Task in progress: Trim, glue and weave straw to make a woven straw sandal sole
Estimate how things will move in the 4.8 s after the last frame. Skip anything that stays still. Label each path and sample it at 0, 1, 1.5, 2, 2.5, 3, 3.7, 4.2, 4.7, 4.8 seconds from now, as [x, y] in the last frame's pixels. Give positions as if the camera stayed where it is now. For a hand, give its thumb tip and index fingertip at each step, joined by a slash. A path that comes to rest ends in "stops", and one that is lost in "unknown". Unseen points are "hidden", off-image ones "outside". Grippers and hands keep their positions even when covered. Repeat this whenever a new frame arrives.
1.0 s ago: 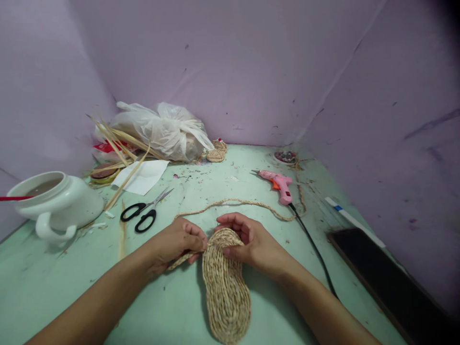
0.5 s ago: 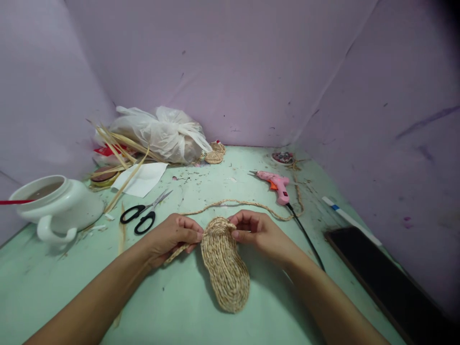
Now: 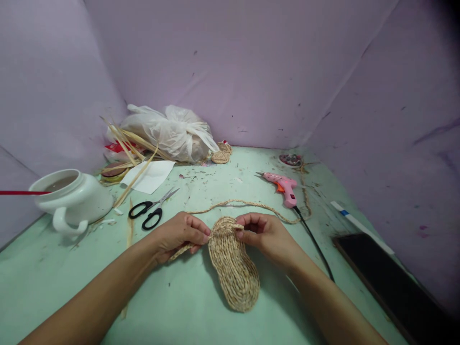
woven straw sandal sole: [234, 265] [234, 261] [235, 272] [242, 284] stops
braided straw cord: [227, 203] [227, 204] [220, 205] [215, 204] [215, 202] [215, 202] [215, 198] [216, 195] stops
black-handled scissors: [154, 208] [154, 208] [154, 208] [154, 208] [154, 208] [155, 201] [159, 203] [206, 274] [207, 264] [206, 266]
left hand: [210, 243]/[211, 239] [213, 236]/[212, 239] [214, 242]/[215, 246] [222, 242]/[224, 249] [169, 204]/[173, 206] [146, 209]/[149, 203] [161, 202]/[157, 191] [217, 296]/[208, 290] [206, 277]/[216, 263] [202, 280]/[215, 266]
right hand: [235, 236]/[238, 230] [236, 234]/[238, 223] [226, 241]/[225, 231] [229, 237]/[227, 238] [232, 234]/[231, 240] [232, 235]/[231, 240] [234, 231]/[232, 237] [236, 228]/[234, 233] [235, 230]/[234, 239] [235, 230]/[234, 240]

